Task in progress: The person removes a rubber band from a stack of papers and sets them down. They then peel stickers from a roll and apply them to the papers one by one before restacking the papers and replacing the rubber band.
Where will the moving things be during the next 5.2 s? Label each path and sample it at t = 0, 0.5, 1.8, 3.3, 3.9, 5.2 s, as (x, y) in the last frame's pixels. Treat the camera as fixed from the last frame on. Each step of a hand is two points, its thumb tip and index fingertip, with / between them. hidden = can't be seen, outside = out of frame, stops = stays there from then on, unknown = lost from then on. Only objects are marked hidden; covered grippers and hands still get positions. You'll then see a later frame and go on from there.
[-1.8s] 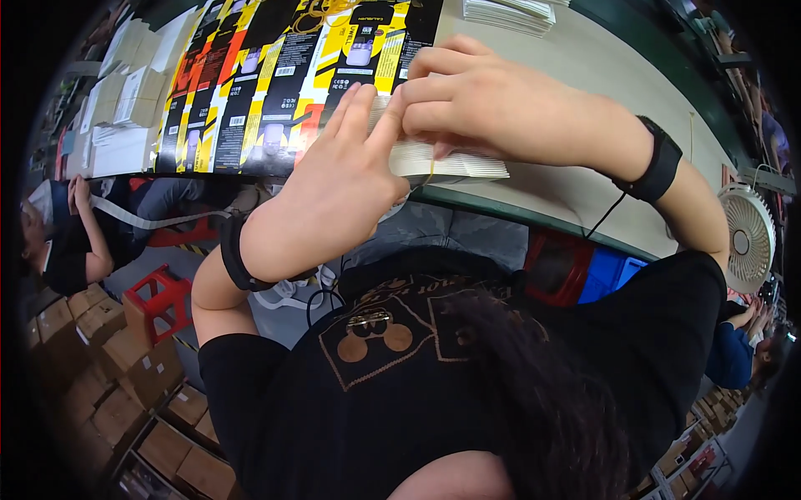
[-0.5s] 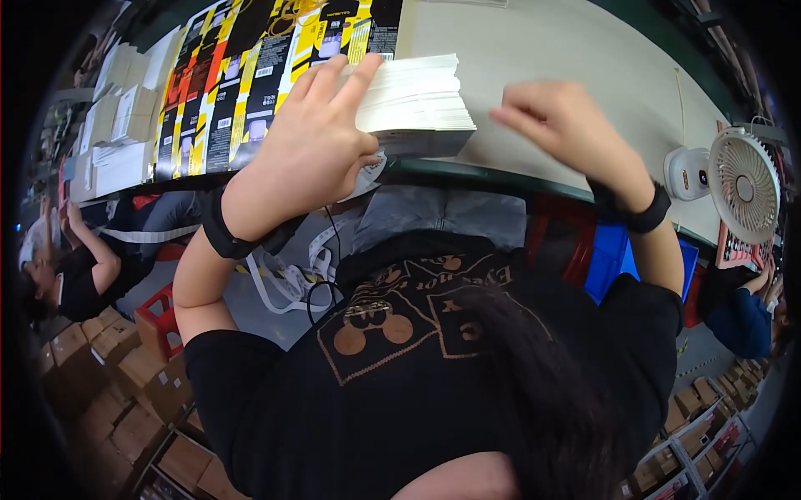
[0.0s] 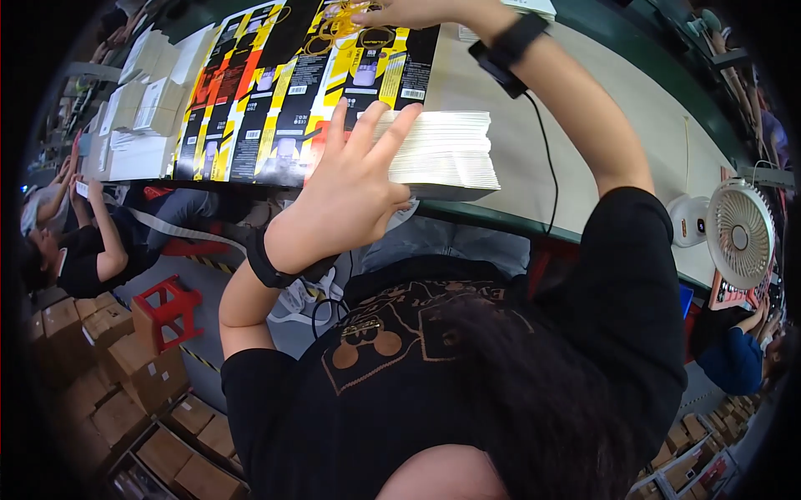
thick stack of white printed sleeves: (425, 152) (414, 139) (435, 110) (430, 92) (430, 90) (437, 110)
smaller stack of white printed sleeves: hidden hidden hidden (449, 165) (445, 153) (422, 214)
strip of QR code stickers: (403, 212) (406, 218) (426, 186) (448, 207) (446, 194) hidden
left hand: (398, 208)/(393, 195) (386, 214)/(382, 200) (419, 181)/(416, 173) (425, 216)/(431, 198) (428, 202)/(431, 186) (405, 222)/(384, 193)
right hand: (356, 14)/outside (443, 202)/(418, 146) (459, 128)/(504, 89) (468, 184)/(518, 137) (459, 156)/(514, 117) (441, 230)/(444, 207)

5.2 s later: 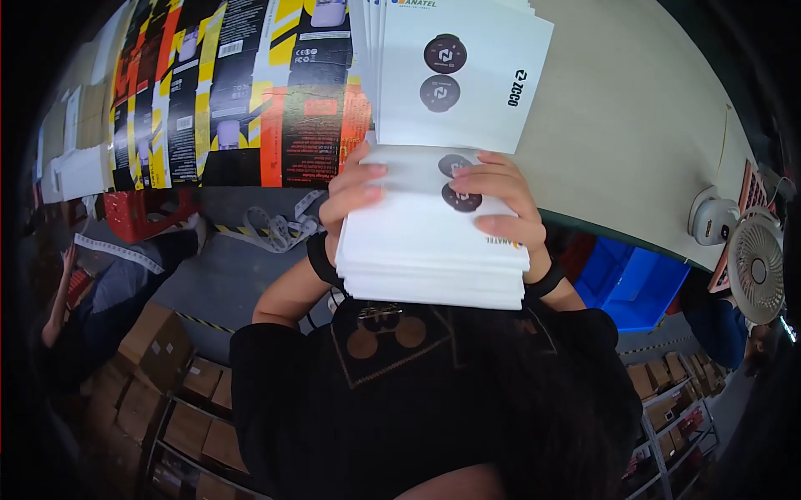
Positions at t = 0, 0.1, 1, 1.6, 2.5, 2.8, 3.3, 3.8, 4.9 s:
thick stack of white printed sleeves: (457, 75) (457, 75) (441, 44) (420, 26) (246, 55) (236, 57) (240, 69) stops
smaller stack of white printed sleeves: (433, 227) (438, 223) (624, 173) (624, 173) (624, 173) (602, 128) (400, 93) (405, 104) (395, 118)
strip of QR code stickers: hidden hidden (412, 119) (402, 103) (259, 130) (294, 145) (401, 166) (521, 229) (546, 204)
white printed sleeve: hidden hidden hidden hidden hidden hidden hidden (578, 129) (600, 153)
left hand: (406, 224)/(376, 193) (404, 231)/(380, 193) (404, 57)/(392, 44) (361, 24)/(373, 23) (218, 90)/(225, 86) (251, 121)/(248, 111) (391, 143)/(390, 118) (505, 230)/(493, 213) (566, 207)/(558, 192)
right hand: (455, 239)/(462, 215) (461, 245)/(474, 210) (561, 103)/(613, 52) (427, 16)/outside (457, 118)/(542, 9) (620, 136)/(656, 118) (428, 112)/(483, 56) (601, 145)/(629, 116) (587, 212)/(623, 164)

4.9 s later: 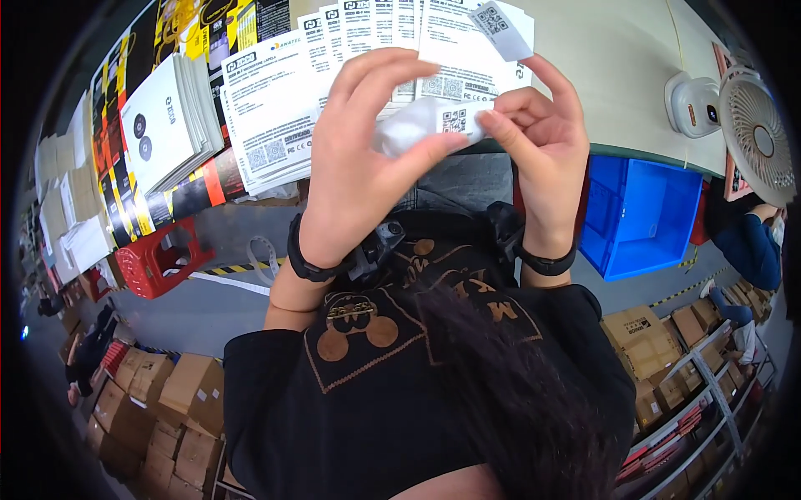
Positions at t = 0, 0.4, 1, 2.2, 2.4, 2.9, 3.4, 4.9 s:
strip of QR code stickers: (432, 125) (464, 156) hidden (456, 177) (447, 170) (448, 173) (457, 174) (429, 127)
white printed sleeve: (473, 50) (473, 50) (473, 50) (544, 66) (590, 63) stops
white printed sleeve: hidden hidden hidden (467, 58) (467, 58) (467, 58) (466, 64) (534, 52)
QR code sticker: (499, 29) (612, 26) (538, 16) (549, 36) (556, 50) (481, 64) stops
QR code sticker: (461, 121) (550, 73) (480, 65) hidden hidden hidden (587, 62) (587, 62)
left hand: (451, 118)/(435, 106) (460, 162)/(444, 150) (445, 186)/(437, 181) (437, 179)/(425, 178) (436, 180)/(426, 177) (435, 183)/(428, 179) (435, 182)/(426, 178) (413, 144)/(400, 122)
right hand: (487, 116)/(516, 52) (564, 80)/(598, 47) (513, 77)/(561, 21) (526, 91)/(533, 45) (548, 76)/(562, 49) (498, 61)/(502, 56) (496, 55)/(518, 44) (457, 150)/(450, 127)

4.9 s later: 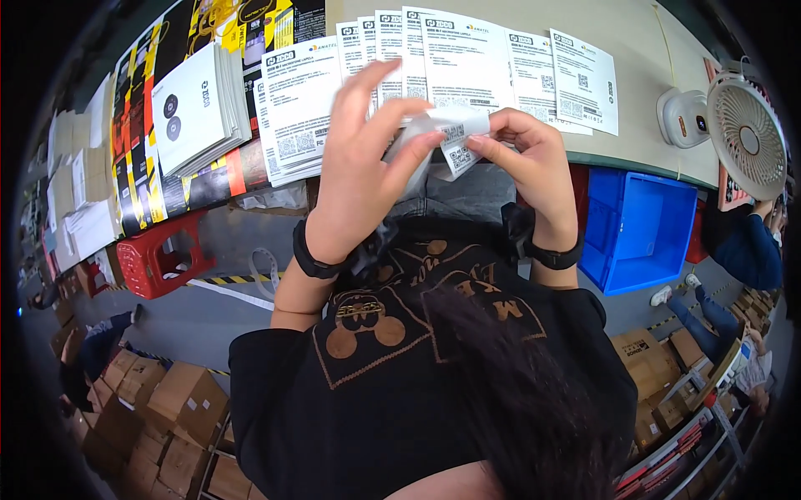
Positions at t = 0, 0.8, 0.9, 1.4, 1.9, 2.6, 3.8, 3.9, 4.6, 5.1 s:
strip of QR code stickers: (448, 131) (444, 141) (443, 138) (459, 151) (465, 176) (463, 180) hidden hidden hidden (460, 172)
white printed sleeve: hidden hidden hidden hidden hidden hidden (451, 78) (451, 78) (451, 78) (493, 79)
QR code sticker: (461, 155) (526, 38) (486, 56) (539, 58) (519, 26) hidden (466, 83) (465, 83) (461, 79) hidden
QR code sticker: hidden (462, 142) (463, 136) (489, 118) (476, 79) (467, 76) hidden hidden hidden hidden
left hand: (435, 144)/(425, 124) (449, 148)/(432, 136) (447, 137)/(432, 124) (463, 147)/(456, 139) (462, 181)/(442, 181) (461, 183)/(443, 184) (447, 207)/(429, 208) (446, 207)/(429, 208) (447, 203)/(427, 205) (444, 177)/(432, 175)
right hand: (472, 155)/(465, 134) (503, 111)/(517, 66) (484, 129)/(504, 72) (512, 110)/(547, 62) (494, 71)/(528, 44) (500, 61)/(531, 21) (475, 77)/(482, 80) (474, 77)/(482, 80) (495, 68)/(515, 58) (497, 110)/(500, 75)

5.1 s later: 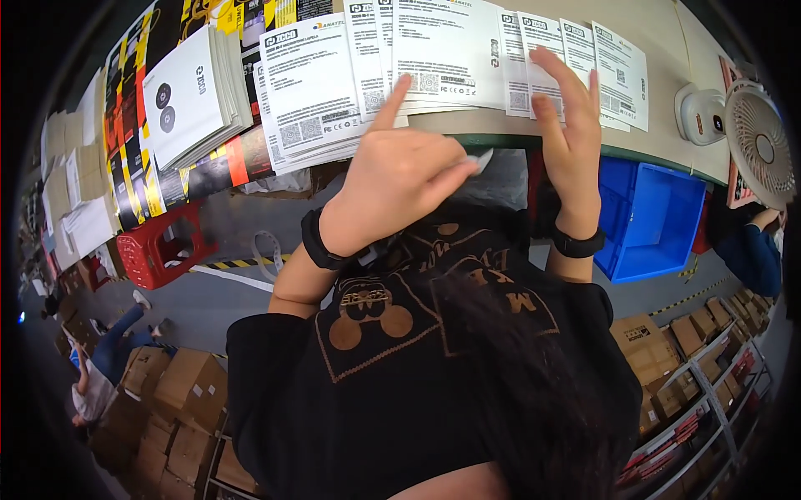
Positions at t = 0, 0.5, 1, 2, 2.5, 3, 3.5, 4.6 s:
strip of QR code stickers: (481, 161) (444, 133) (445, 119) (456, 148) (457, 149) (449, 151) (451, 154) (448, 158)
white printed sleeve: (517, 65) (518, 45) (518, 45) hidden hidden hidden hidden hidden
white printed sleeve: (451, 52) (449, 43) (449, 43) (449, 43) (449, 43) (474, 57) (505, 26) hidden
white printed sleeve: hidden hidden hidden hidden hidden (412, 61) (412, 61) (430, 62)
QR code sticker: hidden (451, 131) (486, 37) hidden hidden hidden (448, 50) (439, 53)
QR code sticker: hidden hidden (458, 112) (451, 50) (441, 52) hidden hidden hidden
left hand: (463, 165)/(450, 163) (469, 132)/(460, 108) (453, 116)/(444, 97) (450, 150)/(422, 160) (449, 154)/(423, 163) (441, 157)/(416, 167) (442, 158)/(416, 167) (437, 164)/(412, 174)
right hand: (520, 97)/(523, 60) (481, 114)/(478, 100) (476, 124)/(496, 53) (471, 44)/(506, 12) (466, 48)/(491, 1) (473, 88)/(456, 38) (471, 49)/(474, 44) (469, 39)/(493, 9)

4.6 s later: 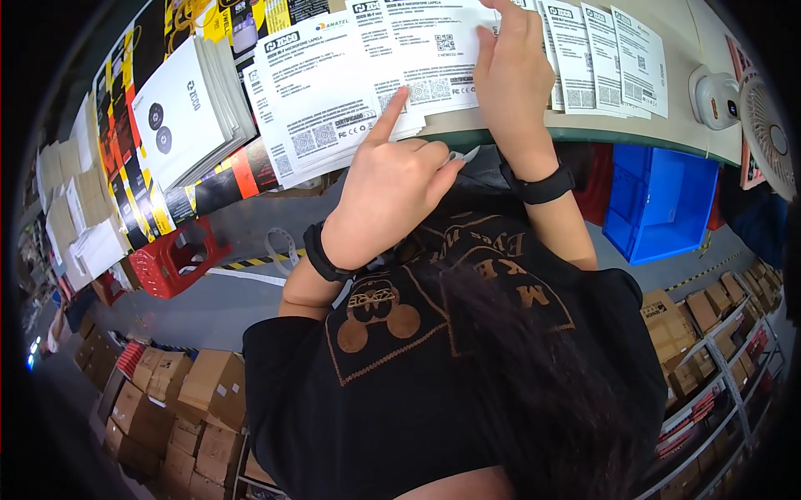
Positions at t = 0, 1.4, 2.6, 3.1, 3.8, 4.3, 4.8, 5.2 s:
strip of QR code stickers: (464, 155) (430, 137) (434, 169) (434, 169) (396, 194) (457, 178) (446, 182) (441, 179)
white printed sleeve: (438, 55) (495, 52) hidden hidden hidden hidden hidden hidden
white printed sleeve: hidden (412, 62) (412, 62) (412, 62) (472, 57) (495, 71) hidden hidden
white printed sleeve: hidden hidden hidden hidden (343, 83) (411, 73) (427, 80) (427, 80)
QR code sticker: hidden (517, 25) hidden hidden hidden (457, 53) (435, 66) (436, 66)
QR code sticker: hidden (465, 124) (429, 48) (423, 54) (486, 57) hidden hidden hidden
left hand: (453, 161)/(428, 174) (440, 160)/(423, 146) (434, 162)/(419, 163) (431, 163)/(417, 164) (391, 179)/(372, 187) (440, 184)/(422, 189) (434, 183)/(419, 191) (431, 181)/(415, 189)
right hand: (477, 27)/outside (496, 115)/(522, 38) (446, 43)/outside (440, 50)/outside (472, 85)/(481, 14) (485, 51)/(487, 41) (455, 63)/(457, 57) (458, 61)/(463, 53)

